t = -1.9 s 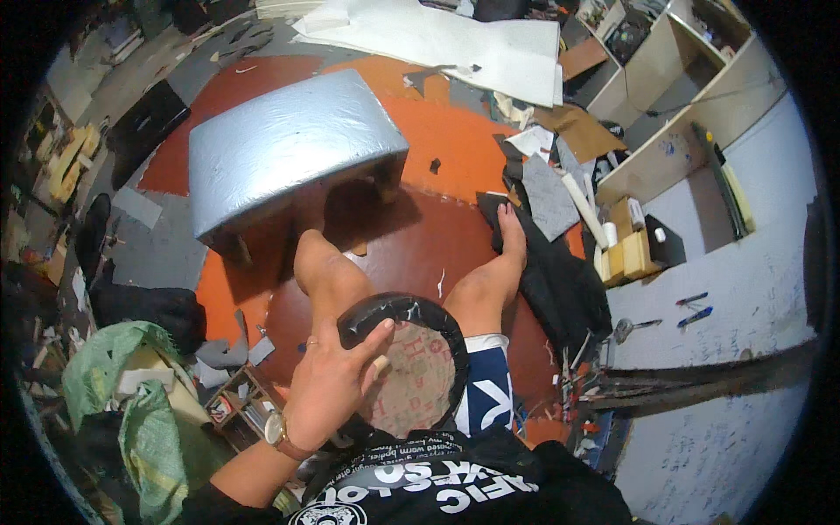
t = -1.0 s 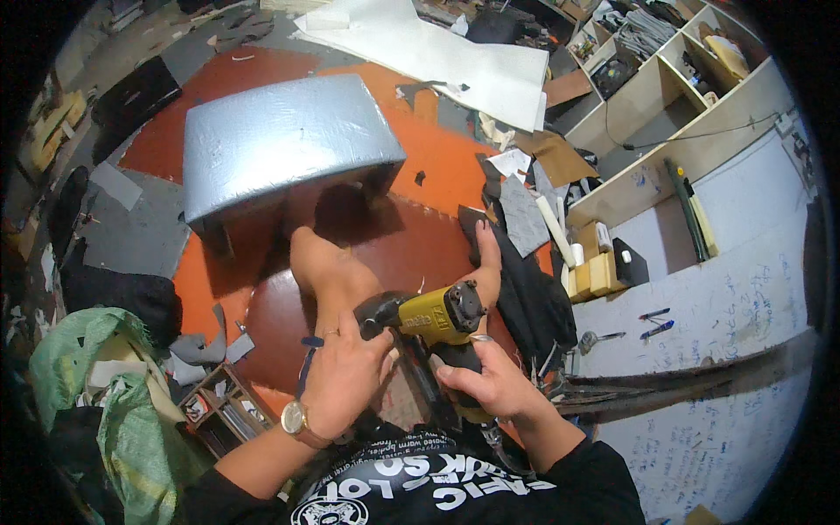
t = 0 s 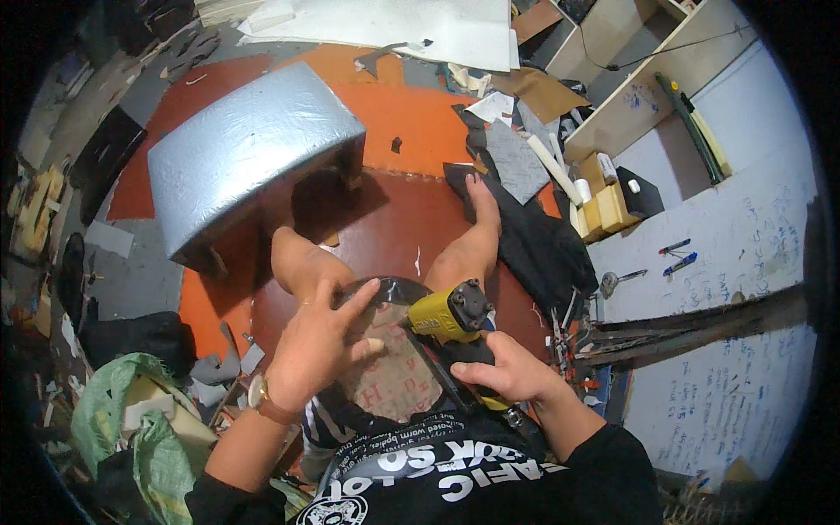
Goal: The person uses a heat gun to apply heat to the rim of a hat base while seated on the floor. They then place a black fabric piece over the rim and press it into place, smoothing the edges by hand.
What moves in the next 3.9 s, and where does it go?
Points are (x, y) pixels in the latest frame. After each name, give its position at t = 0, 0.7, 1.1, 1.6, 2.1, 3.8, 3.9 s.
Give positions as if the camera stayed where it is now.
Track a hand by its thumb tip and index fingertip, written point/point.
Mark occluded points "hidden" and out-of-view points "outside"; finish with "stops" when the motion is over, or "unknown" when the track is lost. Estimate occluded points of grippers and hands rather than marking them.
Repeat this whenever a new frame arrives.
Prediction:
yellow pneumatic staple gun: (453, 331) (427, 297) (426, 306) (418, 308) (445, 342) (410, 325) (411, 325)
left hand: (374, 350)/(373, 286) (376, 348)/(379, 304) (379, 348)/(381, 307) (377, 347)/(376, 314) (356, 354)/(331, 290) (364, 365)/(361, 336) (363, 365)/(360, 336)
right hand: (454, 374)/(442, 348) (425, 341)/(416, 319) (425, 351)/(420, 316) (423, 354)/(417, 324) (455, 384)/(442, 353) (412, 378)/(401, 344) (411, 379)/(401, 344)

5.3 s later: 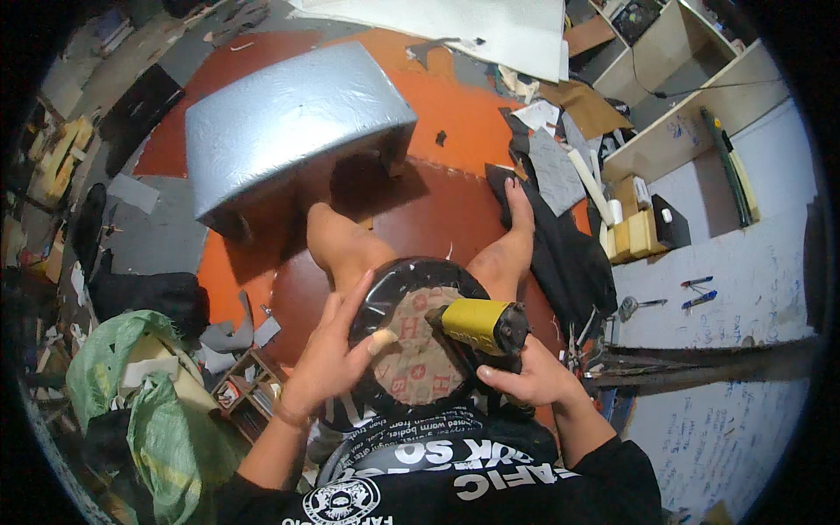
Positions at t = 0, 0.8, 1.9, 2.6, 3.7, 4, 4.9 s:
round black-covered pad with brown base: (420, 339) (426, 341) (434, 335) (408, 326) (478, 448) (478, 448) (430, 320)
yellow pneumatic staple gun: (483, 333) (474, 336) (518, 336) (529, 351) hidden hidden hidden
left hand: (386, 341)/(364, 271) (395, 371)/(389, 322) (394, 368)/(371, 305) (401, 281)/(375, 236) unknown
right hand: (479, 374)/(466, 337) (466, 381)/(454, 343) (504, 371)/(500, 337) (518, 357)/(522, 364) outside outside (442, 289)/(460, 233)

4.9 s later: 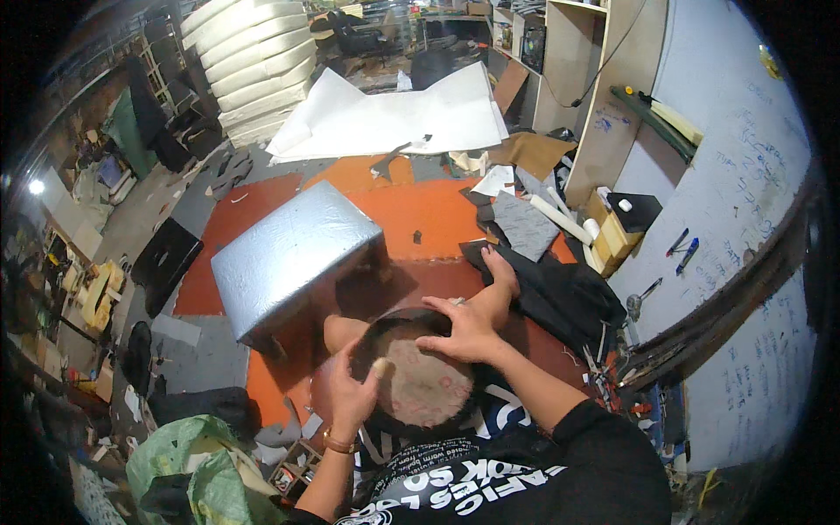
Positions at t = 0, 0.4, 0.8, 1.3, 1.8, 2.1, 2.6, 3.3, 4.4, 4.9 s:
round black-covered pad with brown base: (417, 373) (445, 381) (445, 384) (433, 381) (421, 396) (428, 388) (421, 389) stops
yellow pneumatic staple gun: hidden hidden hidden hidden hidden hidden hidden hidden (436, 363) (461, 381)
left hand: (386, 365)/(362, 341) (431, 361)/(420, 317) (443, 357)/(428, 322) (414, 393)/(386, 349) (363, 390)/(344, 363) (414, 405)/(388, 356) (394, 400)/(379, 365) (398, 399)/(383, 367) (404, 399)/(397, 373) (402, 381)/(388, 315)
right hand: (420, 347)/(426, 304) (423, 337)/(419, 317) (438, 331)/(431, 324) (415, 380)/(400, 369) (410, 384)/(396, 382) (412, 388)/(396, 379) (525, 344)/(526, 348) (521, 412)/(519, 418) (444, 400)/(433, 374) (468, 414)/(461, 401)

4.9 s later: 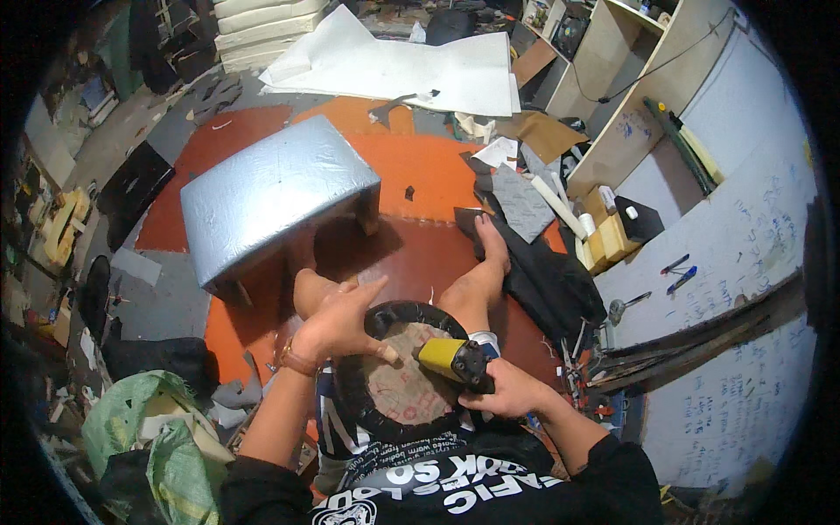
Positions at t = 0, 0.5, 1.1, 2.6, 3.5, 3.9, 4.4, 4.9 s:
yellow pneumatic staple gun: (457, 366) (461, 375) (440, 319) (439, 321) (454, 349) (454, 353) (448, 351) (418, 341)
left hand: (391, 358)/(381, 279) (388, 368)/(388, 321) (395, 366)/(397, 331) (398, 373)/(390, 335) (386, 406)/(335, 338) (390, 398)/(353, 346) (389, 393)/(373, 346) (393, 393)/(379, 362)
right hand: (461, 404)/(453, 387) (462, 410)/(452, 387) (435, 357)/(428, 331) (437, 360)/(431, 340) (458, 385)/(440, 351) (458, 390)/(439, 360) (451, 388)/(433, 362) (433, 371)/(418, 345)

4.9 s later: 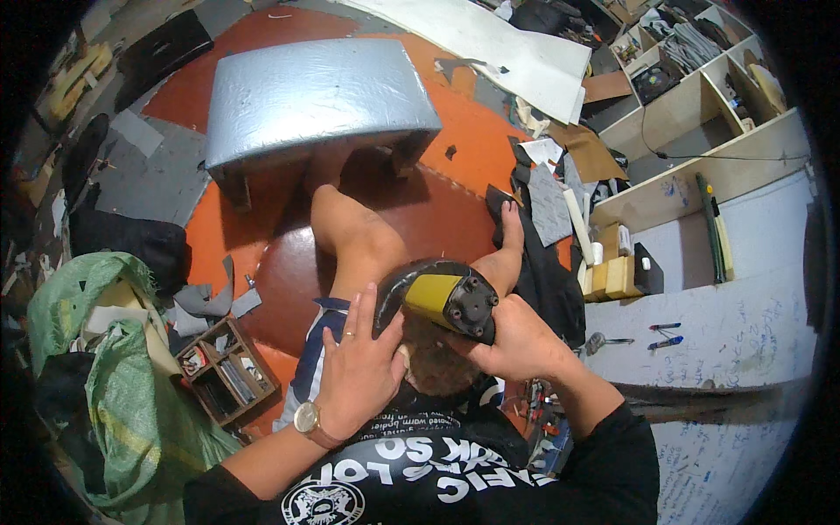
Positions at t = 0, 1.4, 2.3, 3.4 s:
round black-covered pad with brown base: (433, 335) (417, 332) (415, 329) (413, 324)
yellow pneumatic staple gun: (453, 310) (481, 340) (470, 305) (493, 373)
left hand: (400, 355)/(395, 317) (382, 331)/(397, 280) (389, 332)/(406, 299) (371, 318)/(356, 278)
right hand: (460, 346)/(449, 314) (470, 372)/(465, 343) (460, 337)/(449, 305) (480, 383)/(482, 380)

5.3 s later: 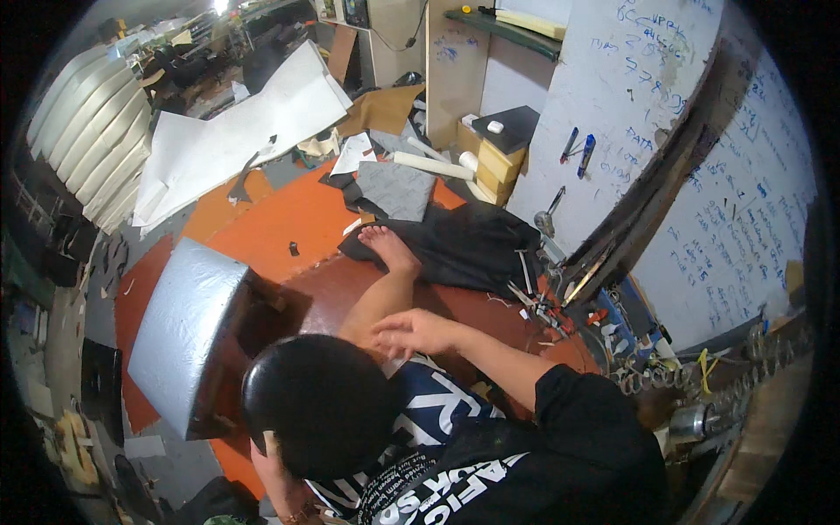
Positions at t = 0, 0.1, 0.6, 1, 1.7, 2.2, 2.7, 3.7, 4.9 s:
round black-covered pad with brown base: (319, 407) (311, 415) (292, 417) (298, 419) (351, 393) (385, 359) (397, 348) (389, 357) (371, 348)
left hand: (260, 432)/(269, 412) (256, 443)/(264, 424) (241, 457)/(255, 426) (247, 462)/(257, 434) (365, 473)/(332, 432) (301, 463)/(301, 452) outside outside outside
right hand: (379, 347)/(371, 334) (410, 319)/(409, 322) (529, 317)/(517, 318) (484, 320)/(479, 322) (382, 341)/(382, 324) (422, 291)/(408, 304) (421, 284)/(411, 291) (411, 293)/(408, 305) (403, 290)/(401, 303)

